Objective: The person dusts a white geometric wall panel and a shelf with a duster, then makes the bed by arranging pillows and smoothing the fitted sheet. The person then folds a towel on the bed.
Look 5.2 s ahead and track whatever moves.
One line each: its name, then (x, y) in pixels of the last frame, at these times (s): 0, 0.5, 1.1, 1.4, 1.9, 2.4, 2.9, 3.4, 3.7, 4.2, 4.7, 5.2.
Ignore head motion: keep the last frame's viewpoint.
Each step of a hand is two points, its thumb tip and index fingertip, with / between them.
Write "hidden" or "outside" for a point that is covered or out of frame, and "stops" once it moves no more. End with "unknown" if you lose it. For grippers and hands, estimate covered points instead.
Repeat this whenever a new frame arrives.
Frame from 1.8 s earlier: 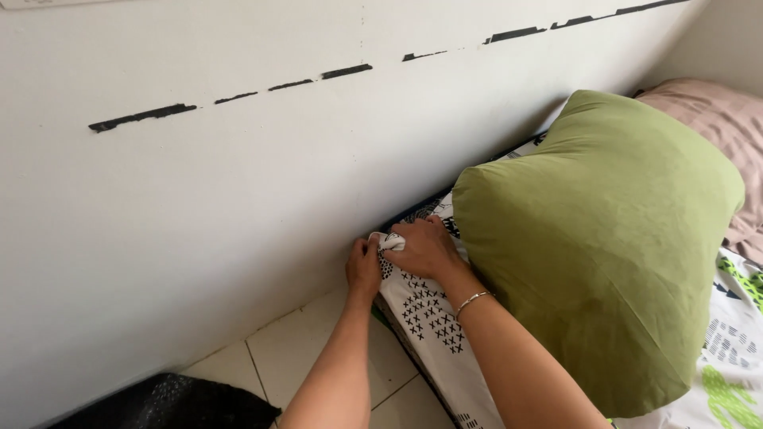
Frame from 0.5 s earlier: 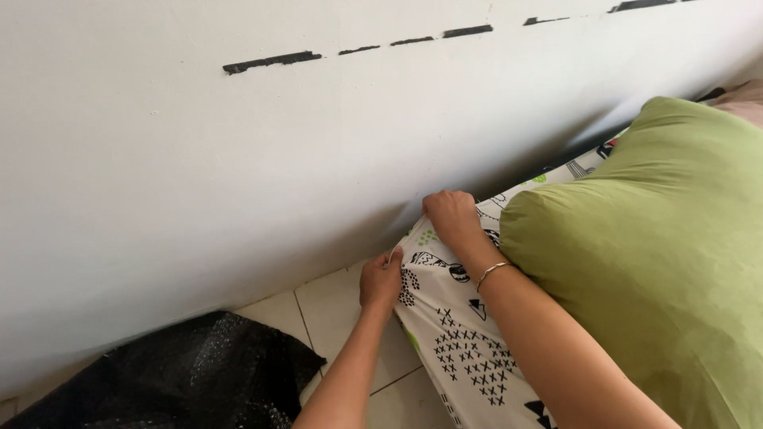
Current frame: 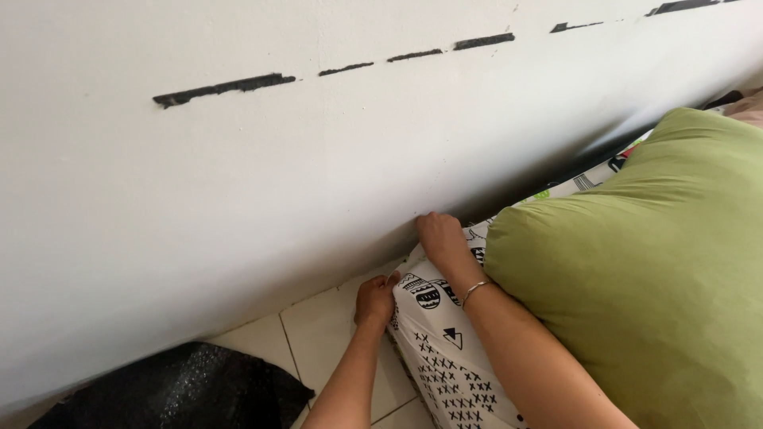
cactus-print fitted sheet: (447, 352) (450, 350) (427, 354) (436, 389) outside outside outside outside outside stops
green pillow: (656, 274) (656, 274) (656, 274) (656, 274) (656, 274) (656, 274) (656, 274) (656, 274) (587, 234) (485, 213) stops
left hand: (396, 272)/(398, 293) (397, 270)/(400, 280) (399, 258)/(388, 266) (400, 281)/(401, 289) (382, 295)/(388, 318) (413, 306)/(402, 303) (418, 308)/(415, 321) (407, 299)/(385, 287) (555, 349)/(512, 334) (612, 421)/(595, 348) outside outside
right hand: (430, 230)/(428, 238) (431, 228)/(432, 232) (435, 238)/(431, 245) (411, 257)/(419, 261) (405, 310)/(421, 274) (441, 359)/(447, 314) (453, 354)/(446, 309) (446, 403)/(450, 353) outside outside outside outside

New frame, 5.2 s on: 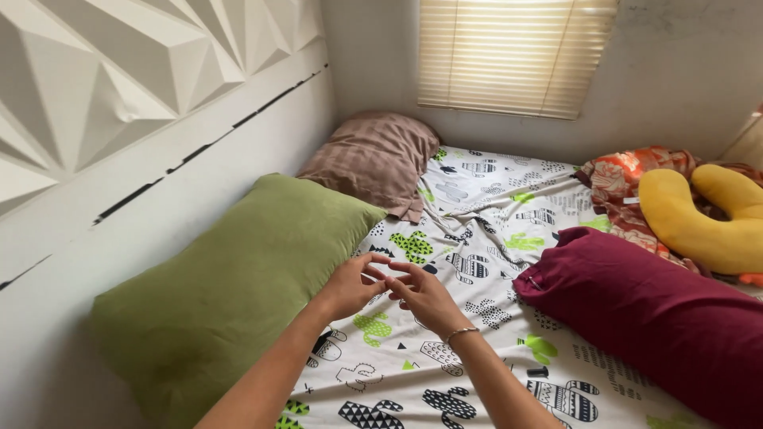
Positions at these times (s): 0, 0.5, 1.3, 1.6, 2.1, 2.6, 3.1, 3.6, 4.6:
cactus-print fitted sheet: (489, 292) (489, 292) (489, 292) (489, 292) (489, 292) (489, 292) (489, 292) (489, 292) (367, 178)
brown striped pillow: (373, 161) (373, 161) (367, 142) (361, 159) (365, 161) (440, 162) (415, 140) stops
left hand: (392, 287)/(394, 263) (375, 206)/(377, 196) (328, 152)/(323, 162) (312, 190)/(304, 201) (339, 158)/(314, 184) (379, 204)/(336, 207) (353, 159)/(349, 154) (353, 149)/(346, 145) (343, 134)/(343, 133)
right hand: (386, 280)/(388, 265) (372, 206)/(377, 203) (380, 164)/(376, 150) (366, 205)/(360, 193) (374, 175)/(407, 165) (427, 172)/(443, 163) (373, 159)/(371, 150) (362, 150)/(367, 148) (371, 136)/(367, 133)

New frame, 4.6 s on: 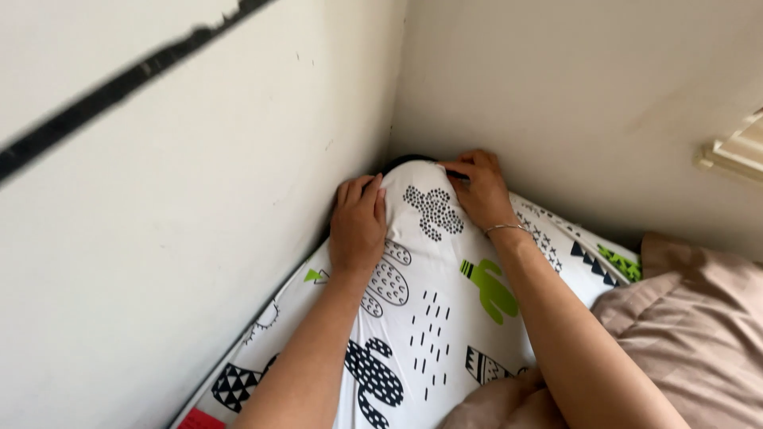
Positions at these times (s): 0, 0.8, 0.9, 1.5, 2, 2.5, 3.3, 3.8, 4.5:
left hand: (382, 187)/(381, 176) (373, 178)/(373, 186) (371, 174)/(373, 182) (412, 179)/(402, 165) (410, 177)/(402, 165) (412, 173)/(414, 166) (412, 168)/(398, 172) (405, 153)/(392, 176) (404, 155)/(393, 180)
right hand: (448, 176)/(440, 164) (433, 128)/(433, 129) (432, 123)/(427, 126) (424, 129)/(427, 133) (421, 159)/(409, 152) (422, 156)/(409, 157) (404, 159)/(407, 166) (408, 150)/(416, 173) (388, 166)/(399, 178)

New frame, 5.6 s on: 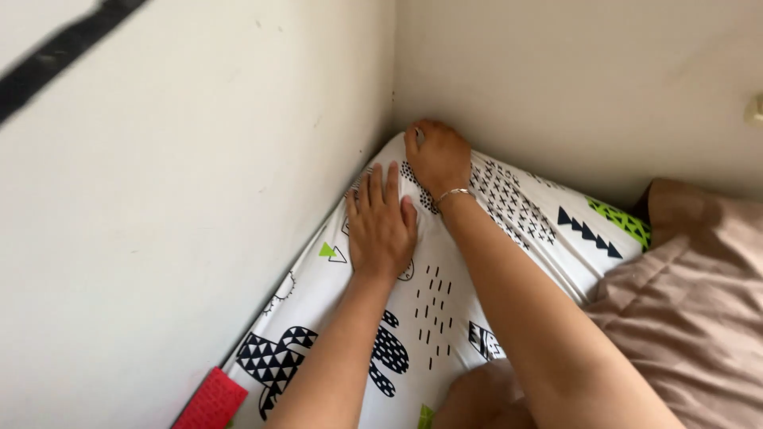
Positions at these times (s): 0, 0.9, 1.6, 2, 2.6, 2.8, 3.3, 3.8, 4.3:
cactus-print fitted sheet: (429, 298) outside stops
brown striped pillow: (685, 322) outside outside (450, 314) (434, 331) (529, 323) stops
left hand: (406, 201)/(393, 165) (596, 331)/(514, 304) outside/(511, 395) (421, 425)/(338, 338) outside/(398, 371) outside/(408, 347) unknown
right hand: (412, 126)/(416, 129) (681, 312)/(684, 260) outside (462, 357)/(535, 291) (445, 420)/(479, 349) outside/(486, 404) outside unknown

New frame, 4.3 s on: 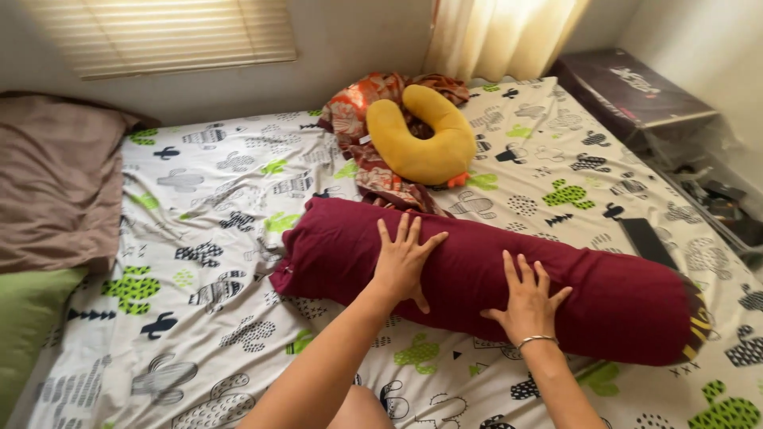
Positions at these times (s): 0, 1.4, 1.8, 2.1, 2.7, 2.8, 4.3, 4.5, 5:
cactus-print fitted sheet: (250, 250) (250, 250) (250, 250) (250, 250) (250, 250) (250, 250) (416, 273) (422, 271) (397, 277)
maroon bolster pillow: (483, 280) outside outside outside outside stops
left hand: (418, 307)/(448, 234) outside outside outside (200, 331)/(195, 297) (248, 335)/(244, 302) (476, 371)/(450, 341) (479, 367)/(456, 336) (456, 355)/(426, 332)
right hand: (490, 316)/(506, 252) outside outside outside (209, 330)/(207, 286) (253, 335)/(251, 292) (465, 368)/(444, 346) (474, 355)/(454, 342) (448, 345)/(434, 336)

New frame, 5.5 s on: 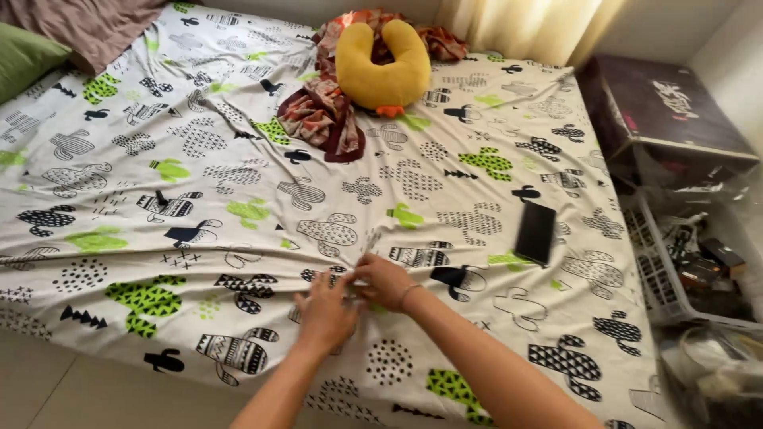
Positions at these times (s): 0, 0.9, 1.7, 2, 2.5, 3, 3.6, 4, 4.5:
cactus-print fitted sheet: (322, 214) (524, 238) (587, 277) (558, 274) (542, 269) (499, 241) (344, 238) (272, 240) (194, 243)
left hand: (360, 303)/(353, 276) (554, 366)/(557, 336) outside outside outside (601, 400)/(585, 386) (240, 327)/(206, 319) (129, 333)/(147, 330) (156, 361)/(172, 370)
right hand: (359, 291)/(353, 284) (553, 341)/(553, 336) (651, 428)/outside outside outside (638, 408)/(673, 408) (268, 354)/(265, 332) (181, 357)/(173, 332) (212, 363)/(205, 367)

